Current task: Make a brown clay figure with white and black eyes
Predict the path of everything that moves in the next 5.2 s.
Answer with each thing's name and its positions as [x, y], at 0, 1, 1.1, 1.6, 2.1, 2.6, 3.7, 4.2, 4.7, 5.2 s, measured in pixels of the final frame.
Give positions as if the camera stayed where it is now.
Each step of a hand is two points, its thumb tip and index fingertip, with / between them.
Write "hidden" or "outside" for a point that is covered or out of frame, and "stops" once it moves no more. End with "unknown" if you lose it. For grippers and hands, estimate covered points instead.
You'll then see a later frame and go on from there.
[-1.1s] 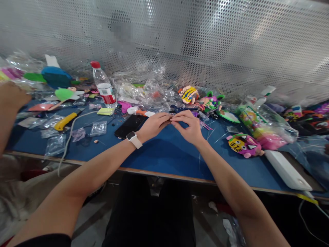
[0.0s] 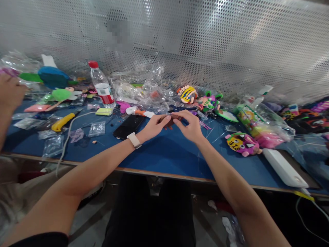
flat brown clay piece: [170, 121] [168, 119] [167, 120] [170, 121] [169, 119] [170, 124] [168, 128] [167, 127] [169, 127] [169, 126]
left hand: [172, 117]/[174, 123] [173, 119]/[175, 120] [174, 120]/[175, 122] [172, 119]/[176, 123] [168, 112]/[175, 118] [172, 117]/[173, 111] [172, 117]/[170, 122] [173, 118]/[171, 122] [174, 118]/[171, 123] [167, 113]/[175, 124]
right hand: [175, 119]/[171, 114] [176, 118]/[173, 116] [175, 118]/[173, 118] [175, 119]/[170, 115] [177, 115]/[176, 108] [177, 115]/[175, 114] [173, 118]/[171, 117] [171, 122]/[169, 116] [172, 119]/[171, 115] [174, 118]/[172, 114]

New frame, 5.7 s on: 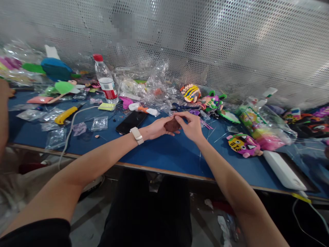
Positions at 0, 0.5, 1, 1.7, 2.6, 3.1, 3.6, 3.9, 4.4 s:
flat brown clay piece: [172, 125] [171, 127] [172, 126] [175, 123] [173, 132] [170, 135] stops
left hand: [175, 116]/[179, 123] [176, 116]/[182, 127] [175, 113]/[182, 127] [176, 116]/[173, 127] [178, 121]/[174, 131] [169, 124]/[173, 126] [162, 121]/[164, 119] [165, 122]/[165, 122] [174, 119]/[175, 118]
right hand: [176, 117]/[173, 114] [176, 117]/[174, 116] [178, 115]/[175, 114] [181, 113]/[178, 112] [176, 118]/[174, 117] [176, 122]/[174, 123] [175, 122]/[174, 122] [174, 121]/[172, 120] [176, 117]/[176, 114]

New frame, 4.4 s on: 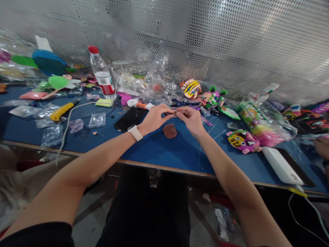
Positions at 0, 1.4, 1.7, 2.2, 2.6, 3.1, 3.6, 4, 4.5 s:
left hand: [174, 115]/[175, 114] [173, 116]/[171, 117] [170, 113]/[169, 113] [176, 120]/[175, 119] [168, 110]/[172, 110] [168, 113]/[168, 116] [166, 112]/[165, 118] [162, 117]/[167, 117] [170, 124]/[167, 126]
right hand: [176, 113]/[175, 110] [175, 111]/[175, 116] [191, 102]/[188, 106] [174, 113]/[175, 116] [211, 95]/[204, 100] [183, 106]/[186, 117] [179, 110]/[175, 113] [178, 111]/[174, 114] [182, 109]/[176, 110]

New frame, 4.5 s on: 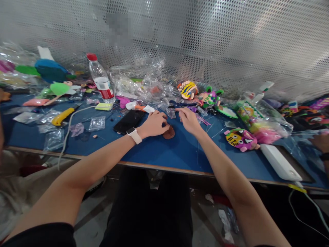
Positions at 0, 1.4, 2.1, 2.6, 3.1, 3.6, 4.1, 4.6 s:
flat brown clay piece: [169, 132] [168, 122] [169, 123] [168, 117] [171, 117] stops
left hand: [168, 125]/[165, 127] [171, 116]/[170, 121] [171, 113]/[171, 119] [170, 112]/[172, 110] [170, 114]/[174, 111] [171, 114]/[173, 114] stops
right hand: [179, 111]/[174, 112] [172, 115]/[169, 114] [171, 117]/[167, 115] [171, 116]/[171, 112] [172, 115]/[173, 113] [172, 116]/[172, 116] stops

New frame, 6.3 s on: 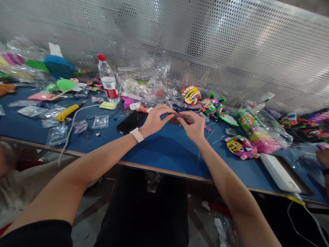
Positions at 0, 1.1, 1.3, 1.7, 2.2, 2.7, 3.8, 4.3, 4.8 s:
flat brown clay piece: [175, 120] [173, 120] [173, 119] [173, 121] [172, 121] [157, 111] [163, 111] stops
left hand: [174, 114]/[175, 113] [175, 118]/[172, 120] [174, 115]/[172, 117] [173, 116]/[175, 109] [173, 115]/[172, 109] [161, 101]/[159, 107] [169, 113]/[165, 107] [169, 112]/[166, 109] [173, 115]/[169, 111]
right hand: [178, 118]/[178, 113] [177, 117]/[175, 112] [177, 117]/[173, 110] [176, 118]/[173, 110] [177, 117]/[173, 110] [165, 128]/[162, 125] [172, 110]/[171, 108] [170, 112]/[169, 112] [173, 111]/[171, 109]

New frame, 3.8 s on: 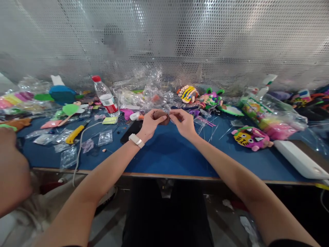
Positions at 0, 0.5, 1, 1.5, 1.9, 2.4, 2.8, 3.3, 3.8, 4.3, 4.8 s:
right hand: [170, 114]/[169, 112] [169, 116]/[168, 116] [171, 114]/[170, 113] [172, 114]/[170, 110] [170, 114]/[171, 116] [170, 115]/[171, 118] stops

